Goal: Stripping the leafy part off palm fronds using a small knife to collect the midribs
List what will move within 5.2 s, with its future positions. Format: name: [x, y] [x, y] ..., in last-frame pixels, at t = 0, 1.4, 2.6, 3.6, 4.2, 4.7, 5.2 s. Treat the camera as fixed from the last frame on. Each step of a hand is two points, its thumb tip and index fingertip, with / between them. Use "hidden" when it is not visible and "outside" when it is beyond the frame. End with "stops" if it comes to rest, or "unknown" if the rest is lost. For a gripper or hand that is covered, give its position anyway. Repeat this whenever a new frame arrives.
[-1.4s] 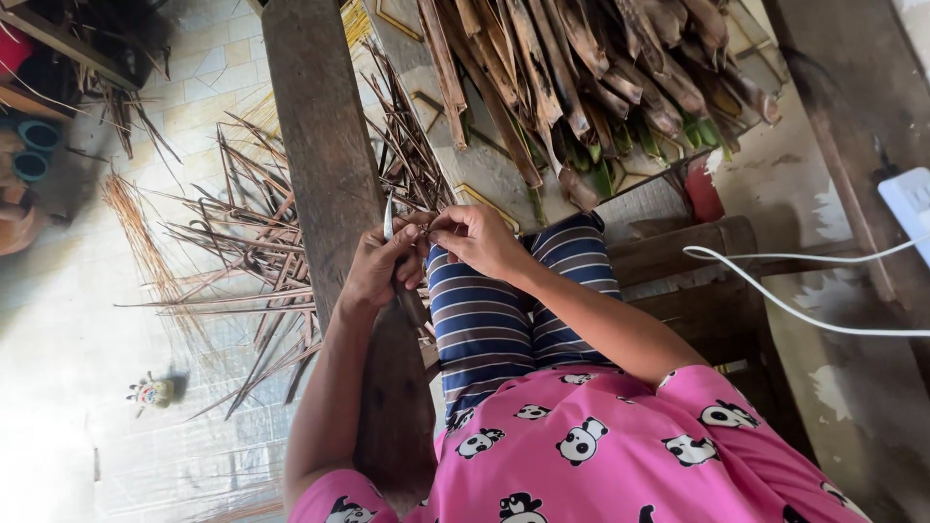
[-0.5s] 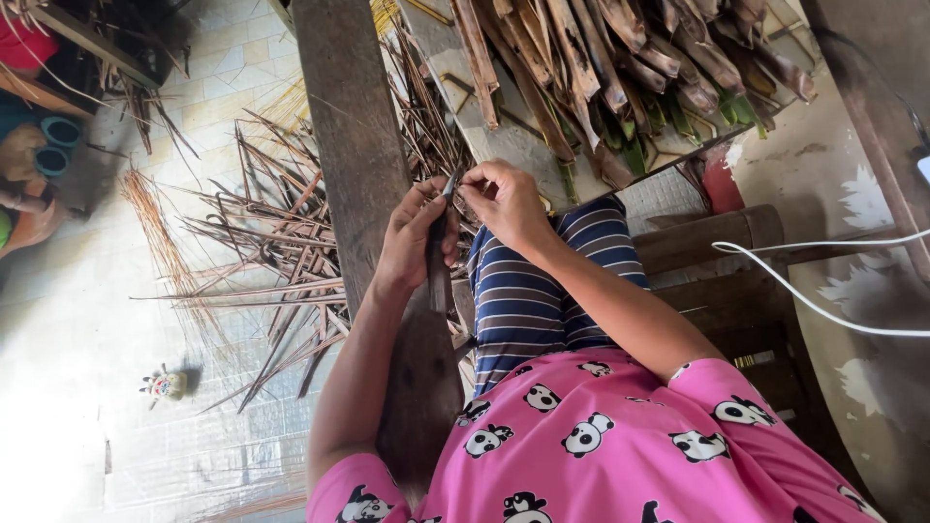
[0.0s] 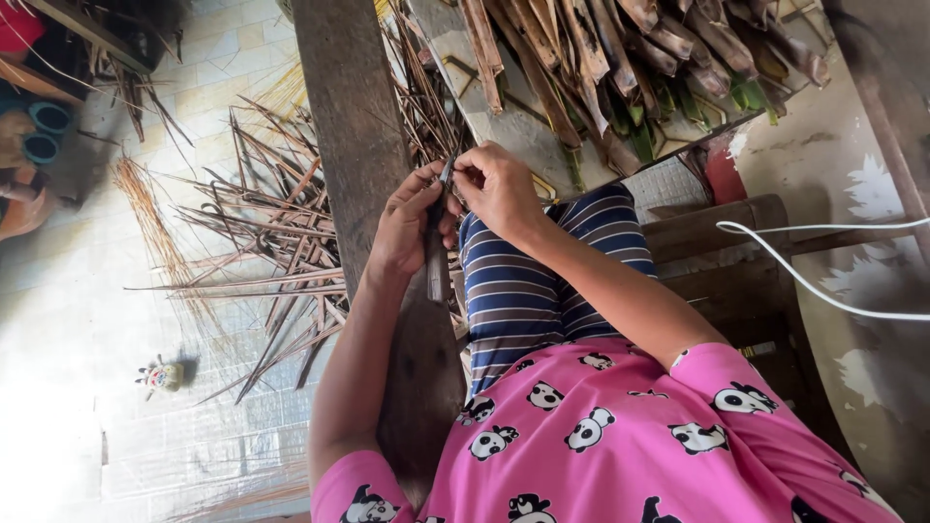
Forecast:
small knife with dark handle: [436, 225] [414, 200] [326, 186] [386, 214] [419, 202] [334, 181] [156, 167]
thin palm midrib: [360, 123] [355, 120] [346, 134] [355, 102] [349, 106] [351, 132] [342, 114]
left hand: [439, 182]/[444, 165] [427, 162]/[425, 156] [316, 141]/[319, 133] [388, 162]/[390, 148] [431, 161]/[433, 153] [330, 129]/[332, 124] [135, 117]/[125, 99]
right hand: [456, 171]/[458, 165] [445, 161]/[444, 157] [443, 171]/[448, 172] [444, 153]/[446, 152] stops

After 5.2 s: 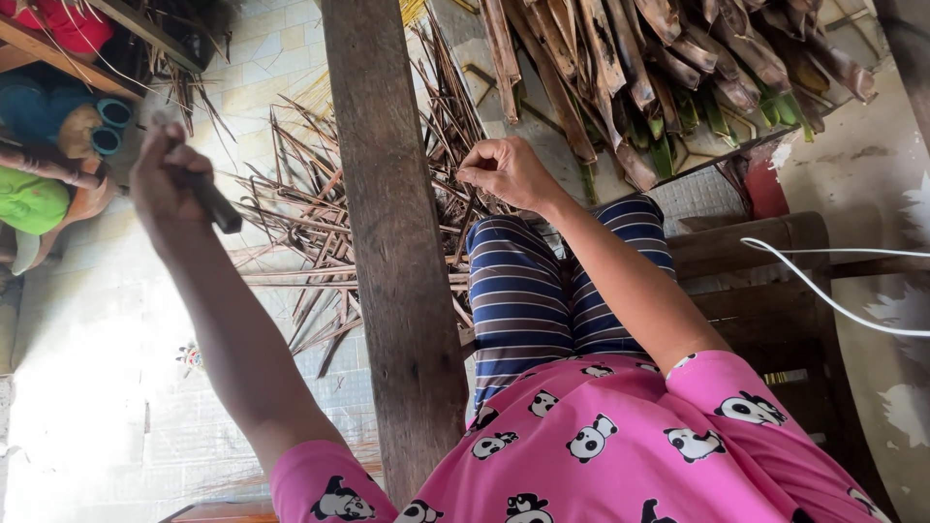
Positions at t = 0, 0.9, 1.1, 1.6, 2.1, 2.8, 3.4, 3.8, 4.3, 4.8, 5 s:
small knife with dark handle: [189, 174] [439, 214] [430, 213] [379, 191] [314, 176] [298, 214] [427, 214] [362, 186] [224, 168] [424, 222] [433, 215]
thin palm midrib: [356, 131] [361, 110] [356, 113] [351, 128] [353, 137] [353, 112] [353, 118] [353, 136] [349, 137] [356, 113] [355, 108]
left hand: [171, 129]/[164, 111] [448, 174]/[451, 164] [438, 171]/[441, 163] [375, 151]/[376, 145] [305, 123]/[309, 117] [294, 156]/[300, 161] [437, 172]/[439, 162] [362, 138]/[362, 132] [198, 118]/[197, 106] [430, 181]/[436, 164] [446, 177]/[450, 163]

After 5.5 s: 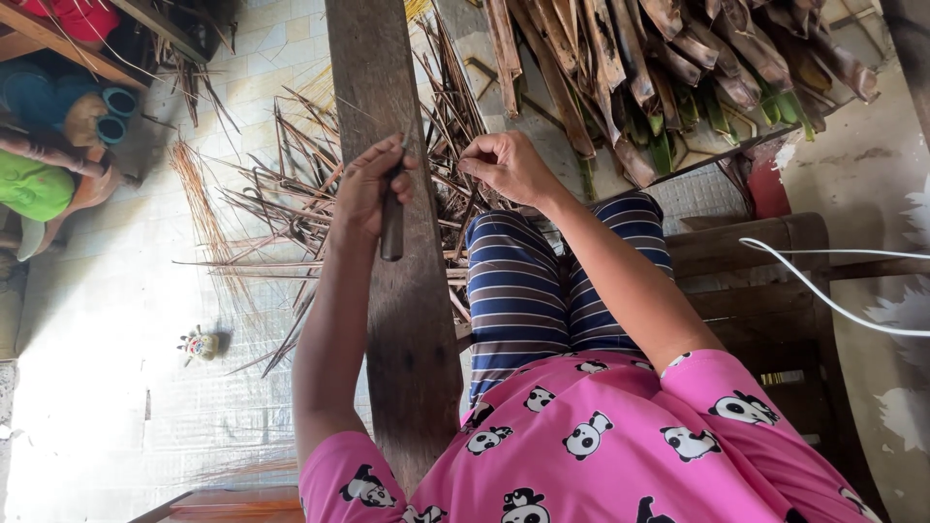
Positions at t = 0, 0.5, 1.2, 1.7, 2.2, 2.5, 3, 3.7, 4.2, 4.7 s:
small knife with dark handle: [392, 196] [325, 172] [221, 178] [427, 208] [398, 201] [357, 183] [313, 164] [241, 162] [300, 188] [364, 216]
thin palm midrib: [356, 109] [352, 122] [361, 100] [355, 108] [357, 120] [356, 127] [354, 132] [355, 134] [355, 113] [357, 109]
left hand: [396, 149]/[398, 140] [327, 117]/[329, 109] [195, 123]/[199, 117] [439, 169]/[445, 151] [406, 154]/[412, 143] [357, 132]/[360, 123] [313, 112]/[314, 98] [223, 111]/[219, 97] [261, 198]/[262, 191] [363, 167]/[375, 165]

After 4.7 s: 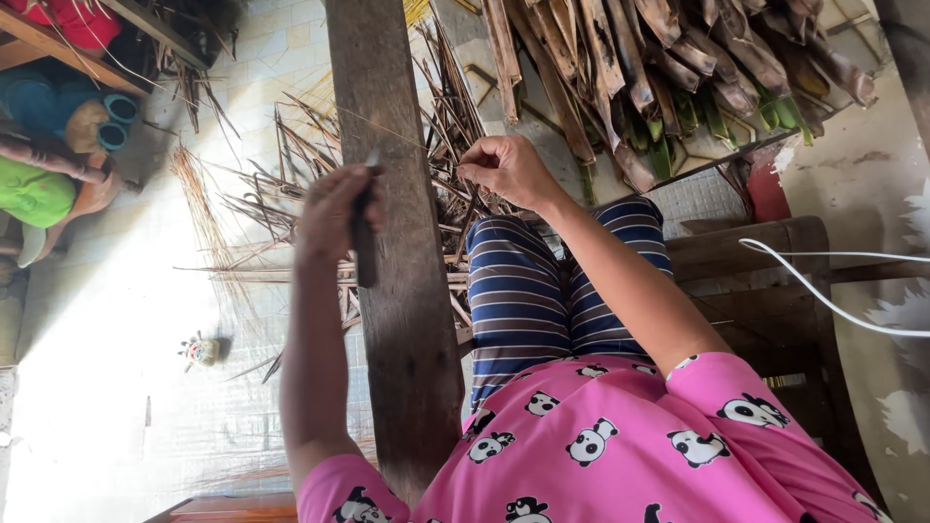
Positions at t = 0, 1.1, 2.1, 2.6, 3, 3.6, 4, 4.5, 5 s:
small knife with dark handle: [363, 221] [283, 159] [416, 212] [326, 180] [280, 174] [439, 211] [396, 200] [269, 171] [409, 215]
thin palm midrib: [356, 116] [348, 128] [357, 132] [350, 152] [351, 139] [354, 109] [350, 118] [348, 138] [355, 106]
left hand: [362, 173]/[374, 171] [268, 114]/[273, 99] [425, 171]/[430, 162] [317, 134]/[321, 127] [256, 129]/[262, 117] [447, 172]/[449, 163] [395, 154]/[399, 148] [249, 130]/[249, 118] [408, 174]/[413, 160]

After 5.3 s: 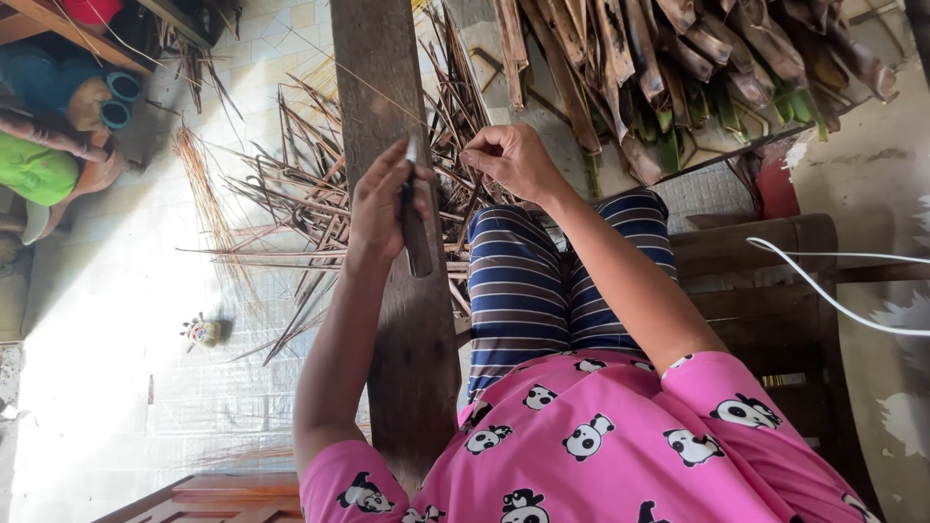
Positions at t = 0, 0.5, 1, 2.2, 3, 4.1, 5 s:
small knife with dark handle: [410, 208] [424, 199] [337, 166] [427, 203] [289, 155] [431, 205] [287, 157]
thin palm midrib: [363, 83] [355, 98] [354, 111] [353, 100] [348, 126] [354, 106] [352, 120]
left hand: [405, 167]/[407, 145] [430, 158]/[435, 149] [331, 113]/[335, 105] [437, 161]/[442, 151] [278, 107]/[284, 94] [444, 167]/[449, 152] [272, 104]/[275, 87]

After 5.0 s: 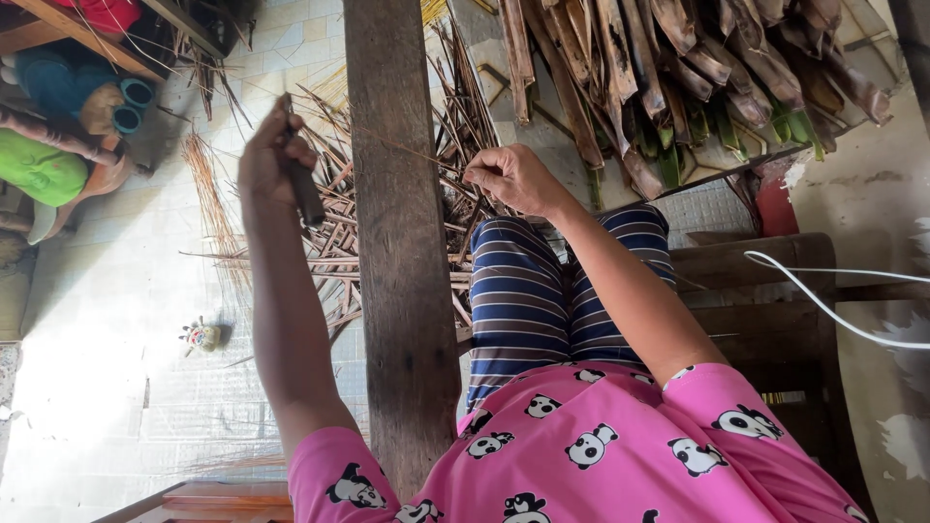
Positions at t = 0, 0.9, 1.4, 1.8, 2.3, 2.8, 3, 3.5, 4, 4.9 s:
small knife with dark handle: [296, 164] [439, 212] [379, 189] [299, 158] [361, 209] [439, 209] [426, 207] [309, 159] [272, 184] [435, 216]
thin palm midrib: [362, 131] [368, 110] [366, 113] [363, 125] [374, 100] [369, 108] [367, 111] [364, 126] [359, 108] [369, 127]
left hand: [285, 113]/[288, 97] [450, 174]/[456, 162] [381, 138]/[387, 126] [292, 108]/[293, 92] [361, 147]/[369, 134] [451, 170]/[456, 160] [434, 164]/[439, 154] [302, 108]/[307, 99] [253, 123]/[260, 132] [439, 161]/[445, 161]
right hand: [465, 176]/[466, 186] [470, 165]/[473, 181] [466, 168]/[464, 177] [467, 170]/[464, 182] [470, 158]/[468, 177] [470, 161]/[471, 178] [467, 163]/[468, 177] [468, 169]/[469, 181] [469, 165]/[468, 178] [473, 165]/[463, 163]

